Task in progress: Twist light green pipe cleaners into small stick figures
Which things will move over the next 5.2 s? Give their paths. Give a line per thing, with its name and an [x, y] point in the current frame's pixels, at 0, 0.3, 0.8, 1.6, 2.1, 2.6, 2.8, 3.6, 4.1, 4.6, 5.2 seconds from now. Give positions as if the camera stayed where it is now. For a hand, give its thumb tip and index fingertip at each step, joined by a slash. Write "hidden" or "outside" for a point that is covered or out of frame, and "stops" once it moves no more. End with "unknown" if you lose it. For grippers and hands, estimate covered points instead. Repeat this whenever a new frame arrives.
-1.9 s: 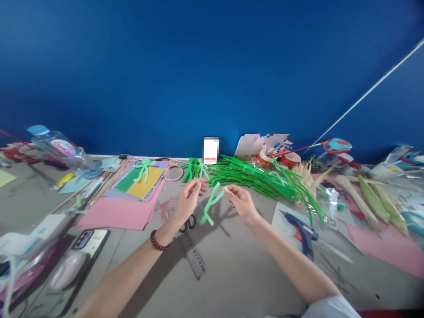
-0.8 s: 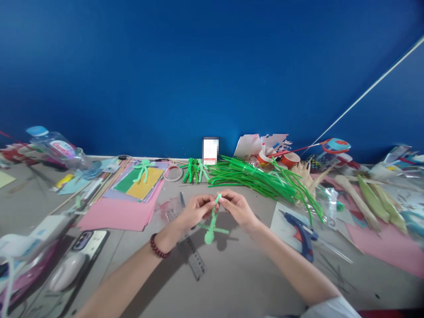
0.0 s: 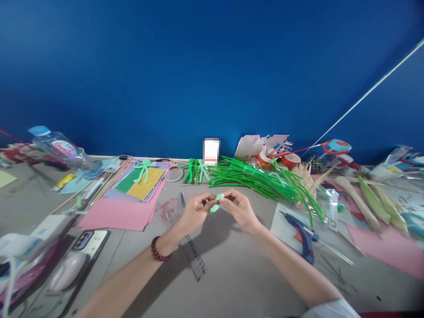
light green pipe cleaner stick figure: [215, 206] [211, 218] [217, 209] [214, 203] [215, 218] [215, 206] [212, 210] [214, 203] [219, 213] [211, 219] [213, 209]
left hand: [219, 200]/[217, 207] [224, 208]/[220, 216] [208, 190]/[210, 191] [216, 199]/[218, 202] [221, 203]/[219, 208] [215, 199]/[217, 201] [216, 199]/[218, 203] [217, 199]/[215, 202] [223, 208]/[219, 213] [222, 211]/[219, 216] [212, 194]/[214, 197]
right hand: [220, 199]/[220, 199] [221, 200]/[219, 204] [223, 191]/[223, 196] [220, 197]/[217, 199] [220, 198]/[218, 203] [219, 197]/[216, 199] [218, 198]/[215, 200] [220, 197]/[219, 199] [224, 207]/[222, 208] [221, 207]/[221, 212] [224, 193]/[226, 200]

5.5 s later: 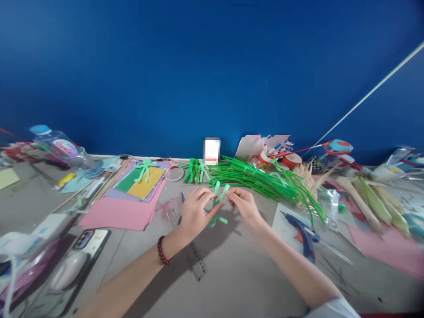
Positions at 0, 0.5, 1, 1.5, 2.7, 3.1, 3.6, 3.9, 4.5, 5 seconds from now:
light green pipe cleaner stick figure: [216, 204] [214, 205] [216, 211] [218, 211] [213, 212] [220, 219] [216, 226] [218, 211] [214, 204] [216, 197]
left hand: [221, 204]/[217, 200] [218, 199]/[219, 204] [222, 203]/[217, 205] [218, 200]/[220, 203] [219, 202]/[218, 207] [223, 214]/[222, 219] [226, 219]/[222, 223] [215, 197]/[217, 205] [217, 201]/[216, 199] [214, 197]/[217, 200]
right hand: [225, 192]/[228, 200] [220, 198]/[215, 197] [222, 195]/[223, 200] [221, 196]/[217, 197] [223, 196]/[221, 197] [230, 211]/[226, 212] [225, 211]/[222, 215] [224, 196]/[224, 200] [220, 196]/[221, 201] [219, 197]/[217, 195]

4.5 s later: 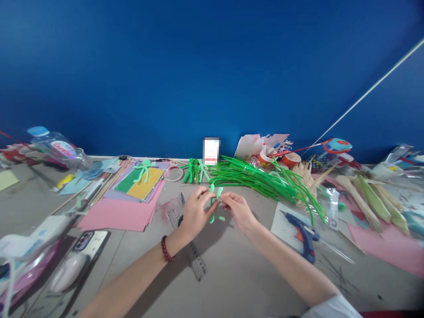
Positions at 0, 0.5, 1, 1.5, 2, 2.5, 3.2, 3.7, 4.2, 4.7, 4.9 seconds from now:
light green pipe cleaner stick figure: [214, 204] [215, 197] [216, 207] [215, 204] [216, 211] [218, 218] [216, 206] [216, 220] [217, 202] [215, 212] [215, 218]
left hand: [217, 201]/[216, 199] [214, 197]/[216, 200] [217, 201]/[215, 201] [215, 199]/[217, 203] [219, 205]/[220, 212] [224, 207]/[220, 216] [222, 201]/[221, 203] [221, 207]/[218, 217] [220, 202]/[216, 200] [221, 203]/[217, 208] [221, 208]/[218, 212]
right hand: [220, 196]/[221, 200] [219, 197]/[216, 195] [219, 196]/[219, 200] [219, 198]/[218, 200] [223, 203]/[223, 205] [222, 209]/[222, 207] [221, 197]/[223, 200] [223, 204]/[220, 207] [221, 194]/[221, 198] [223, 197]/[220, 199] [221, 199]/[221, 201]

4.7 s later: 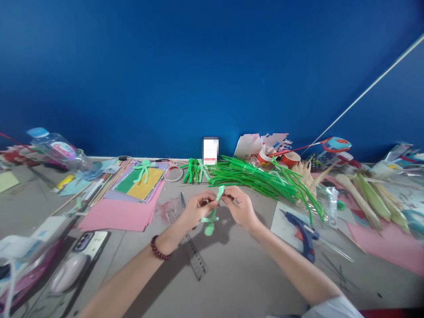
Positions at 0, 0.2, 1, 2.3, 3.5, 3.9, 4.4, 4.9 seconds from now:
light green pipe cleaner stick figure: [214, 212] [214, 217] [217, 201] [218, 202] [218, 209] [212, 224] [216, 205] [212, 211]
left hand: [220, 202]/[216, 208] [220, 207]/[218, 212] [217, 201]/[215, 199] [217, 201]/[218, 204] [220, 205]/[217, 211] [220, 215]/[218, 220] [218, 203]/[222, 206] [219, 201]/[217, 207]
right hand: [222, 196]/[219, 199] [220, 198]/[220, 201] [224, 193]/[224, 197] [221, 198]/[219, 201] [223, 204]/[220, 206] [220, 208]/[220, 211] [221, 198]/[220, 200] [221, 197]/[218, 199]

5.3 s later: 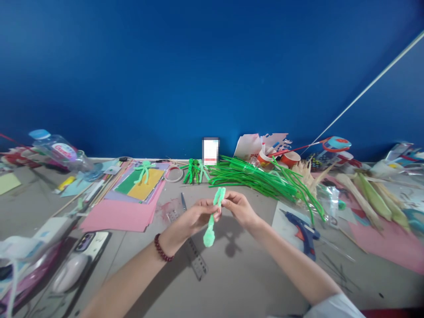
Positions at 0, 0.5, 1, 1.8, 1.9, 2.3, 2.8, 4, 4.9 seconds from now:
light green pipe cleaner stick figure: [213, 218] [212, 212] [214, 213] [214, 209] [215, 206] [215, 203] [216, 200] [208, 194] [213, 189]
left hand: [219, 208]/[219, 215] [219, 202]/[217, 209] [221, 204]/[221, 210] [220, 202]/[220, 205] [219, 202]/[220, 204] [215, 204]/[217, 205] [213, 201]/[214, 202] [215, 197]/[210, 201] [215, 195]/[214, 196]
right hand: [222, 202]/[221, 204] [221, 198]/[220, 200] [222, 199]/[222, 202] [222, 192]/[221, 193] [221, 193]/[220, 194] [219, 200]/[220, 201] [220, 197]/[221, 196] [214, 202]/[216, 205] [218, 196]/[217, 199]

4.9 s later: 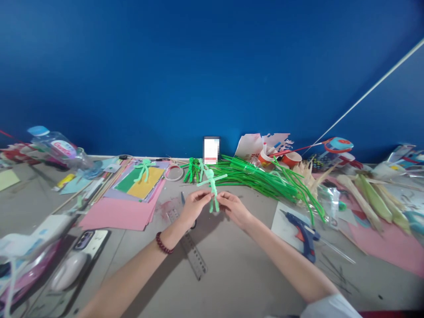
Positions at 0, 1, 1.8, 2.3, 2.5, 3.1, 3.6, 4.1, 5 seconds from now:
light green pipe cleaner stick figure: [213, 188] [222, 196] [220, 194] [223, 193] [225, 191] [226, 189] [227, 191] [228, 192] [231, 193]
left hand: [215, 195]/[215, 196] [222, 204]/[222, 207] [213, 197]/[214, 197] [215, 199]/[217, 200] [214, 199]/[215, 198] [213, 196]/[214, 194] [213, 200]/[215, 199] [214, 204]/[217, 202] [213, 200]/[216, 198]
right hand: [219, 196]/[218, 199] [220, 199]/[221, 199] [220, 198]/[219, 196] [222, 196]/[220, 195] [223, 194]/[222, 194] [225, 192]/[224, 191] [221, 197]/[219, 193] [220, 198]/[220, 196] [218, 198]/[217, 194]

